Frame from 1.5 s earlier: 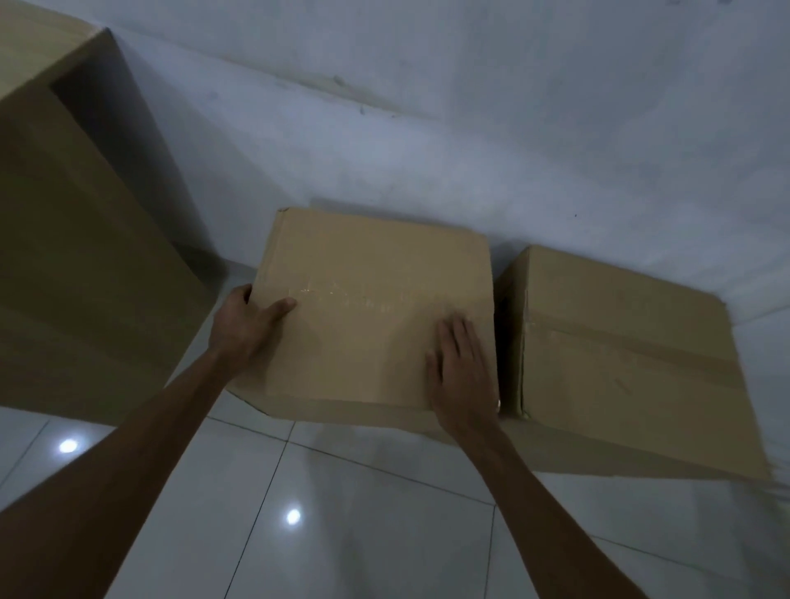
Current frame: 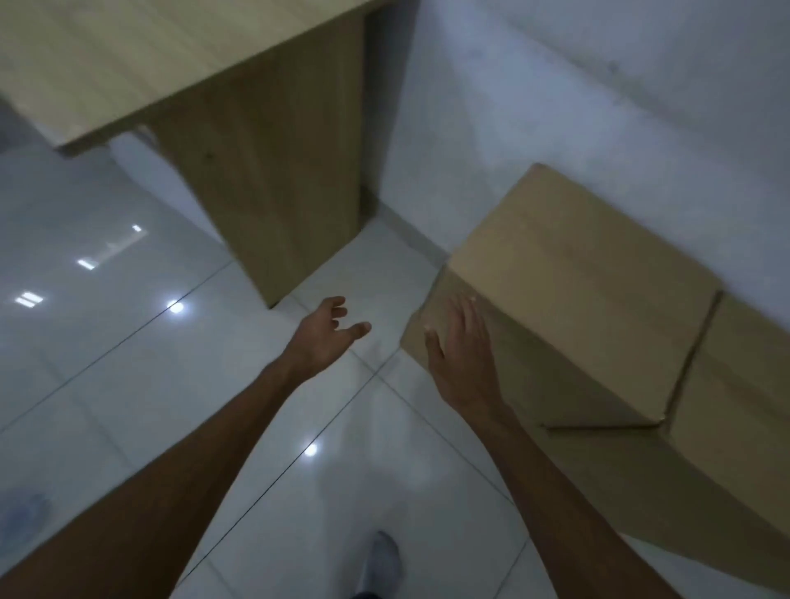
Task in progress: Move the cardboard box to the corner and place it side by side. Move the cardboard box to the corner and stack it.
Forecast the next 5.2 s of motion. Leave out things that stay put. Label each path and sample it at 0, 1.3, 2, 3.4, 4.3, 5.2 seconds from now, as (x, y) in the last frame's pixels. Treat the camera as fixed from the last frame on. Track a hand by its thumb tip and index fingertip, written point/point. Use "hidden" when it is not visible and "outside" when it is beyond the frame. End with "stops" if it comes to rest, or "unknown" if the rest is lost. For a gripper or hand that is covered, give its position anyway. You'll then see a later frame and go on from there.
left hand: (369, 322)/(344, 300) outside outside outside outside unknown
right hand: (432, 326)/(450, 301) outside outside outside outside unknown

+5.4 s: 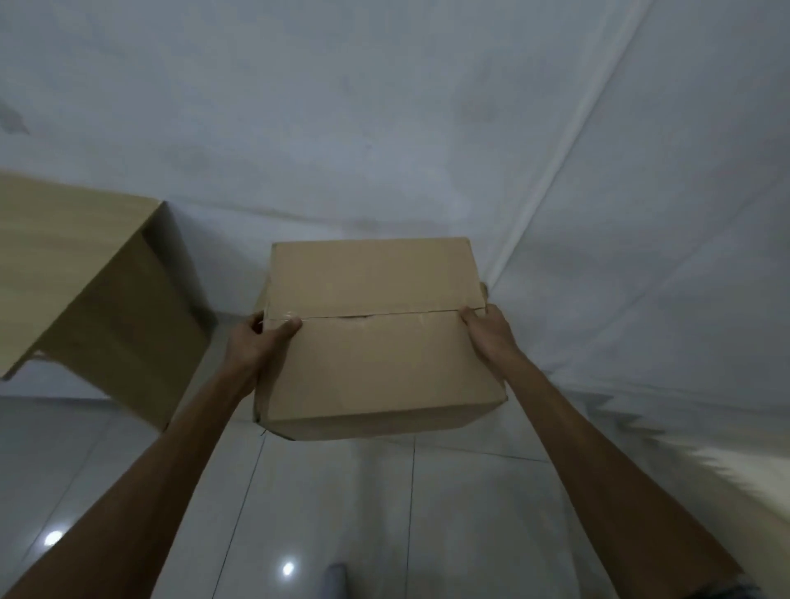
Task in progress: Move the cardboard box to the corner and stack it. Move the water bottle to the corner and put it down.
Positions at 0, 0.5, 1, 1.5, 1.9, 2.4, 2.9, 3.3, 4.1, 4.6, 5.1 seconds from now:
taped brown cardboard box: (377, 336) (418, 318) (421, 314) (423, 315) (424, 311) (427, 305) (437, 286) stops
left hand: (301, 319)/(281, 314) (377, 264)/(363, 264) (397, 252)/(391, 250) (404, 241)/(393, 241) (405, 235)/(393, 235) (406, 238)/(385, 241) (371, 277)/(348, 277) (270, 379)/(243, 380) outside outside outside
right hand: (464, 306)/(470, 306) (508, 271)/(514, 278) (508, 265)/(516, 267) (504, 268)/(512, 262) (503, 260)/(511, 256) (494, 264)/(503, 258) (431, 276)/(436, 265) (341, 344)/(349, 326) (107, 590)/(118, 549) outside outside

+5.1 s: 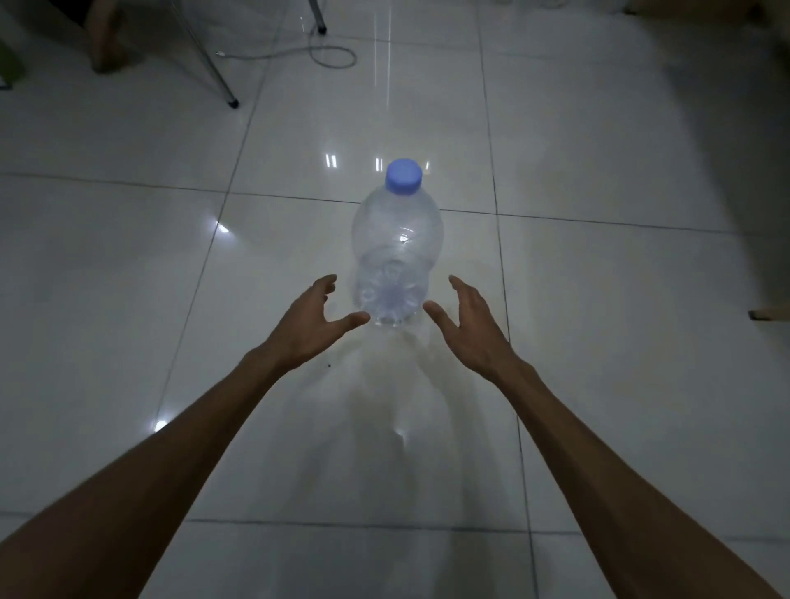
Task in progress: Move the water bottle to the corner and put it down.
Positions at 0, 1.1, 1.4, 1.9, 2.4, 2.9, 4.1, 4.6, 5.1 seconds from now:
clear plastic bottle with blue cap: (396, 245) (398, 229) (439, 238) outside hidden hidden outside outside outside
left hand: (371, 316)/(334, 277) (398, 289)/(376, 239) (436, 296)/(413, 249) outside/(765, 158) unknown
right hand: (429, 301)/(454, 276) (401, 281)/(418, 248) (440, 287)/(460, 252) outside unknown

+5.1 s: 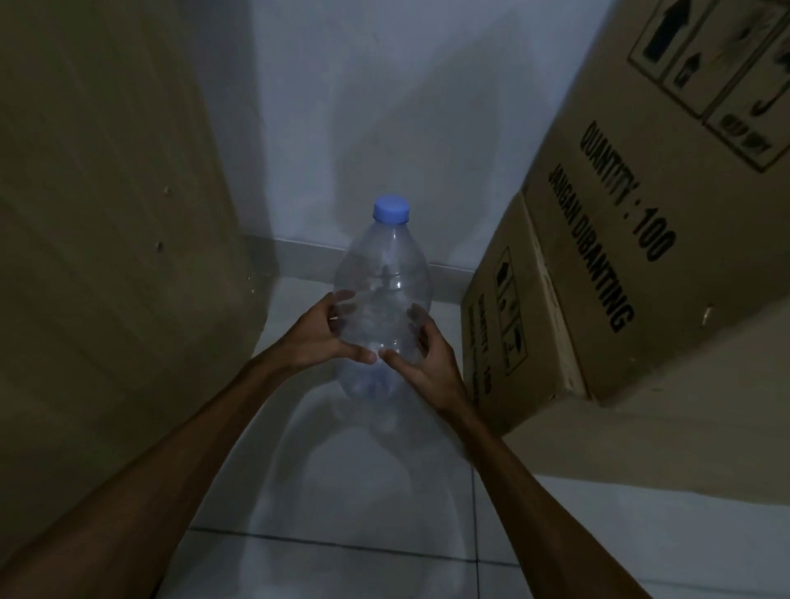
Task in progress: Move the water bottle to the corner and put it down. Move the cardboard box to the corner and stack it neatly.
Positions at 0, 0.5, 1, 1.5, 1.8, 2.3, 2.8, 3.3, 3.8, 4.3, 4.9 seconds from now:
clear plastic bottle with blue cap: (383, 303) (380, 315) (394, 276) stops
left hand: (373, 365)/(358, 298) (373, 371)/(351, 309) (369, 401)/(322, 329) (545, 262)/(295, 193) unknown
right hand: (378, 348)/(403, 303) (456, 382)/(440, 343) (392, 393)/(432, 337) (737, 385)/(647, 242) unknown

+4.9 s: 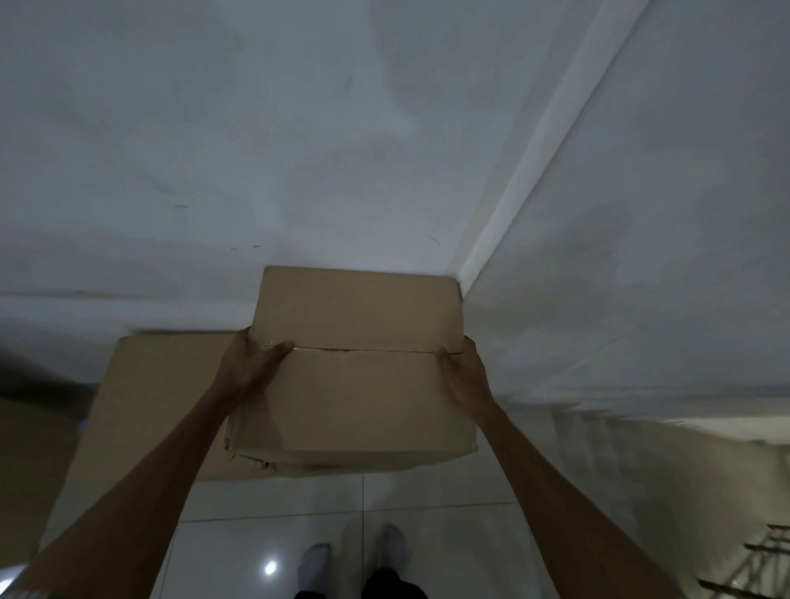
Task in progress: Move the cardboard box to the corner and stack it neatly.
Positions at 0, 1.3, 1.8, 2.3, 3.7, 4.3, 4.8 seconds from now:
taped brown cardboard box: (355, 368) (357, 364) (351, 365) (351, 365) (351, 365) (348, 392) (351, 412)
left hand: (293, 339)/(272, 333) (277, 410)/(229, 378) (281, 506)/(245, 476) (306, 499)/(290, 471) (317, 468)/(306, 461) (320, 474)/(306, 462) (324, 472)/(313, 461)
right hand: (437, 346)/(455, 336) (436, 437)/(466, 400) (452, 503)/(478, 470) (417, 486)/(440, 466) (401, 471)/(432, 454) (409, 472)/(430, 448) (415, 464)/(436, 443)

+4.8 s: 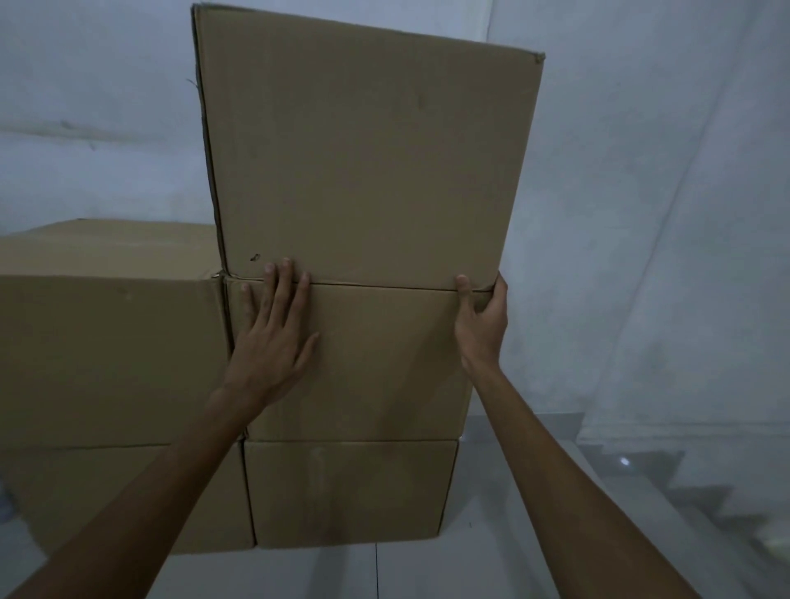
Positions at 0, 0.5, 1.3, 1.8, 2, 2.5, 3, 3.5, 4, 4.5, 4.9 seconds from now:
taped brown cardboard box: (364, 154) (366, 155) (360, 275) stops
left hand: (317, 329)/(302, 274) (284, 314)/(277, 262) (302, 418)/(291, 365) (298, 443)/(288, 389) (299, 441)/(290, 388) (298, 442)/(288, 388) (297, 441)/(288, 388) (218, 431)/(235, 389) (46, 295)/(34, 247) outside/(0, 252) outside/(10, 250)
right hand: (463, 273)/(489, 265) (419, 314)/(463, 265) (409, 424)/(440, 381) (392, 454)/(427, 402) (392, 453)/(425, 402) (417, 439)/(471, 402) (416, 438)/(461, 405) (312, 408)/(322, 363) (158, 291)/(160, 248) (107, 287)/(161, 259) (111, 286)/(161, 260)

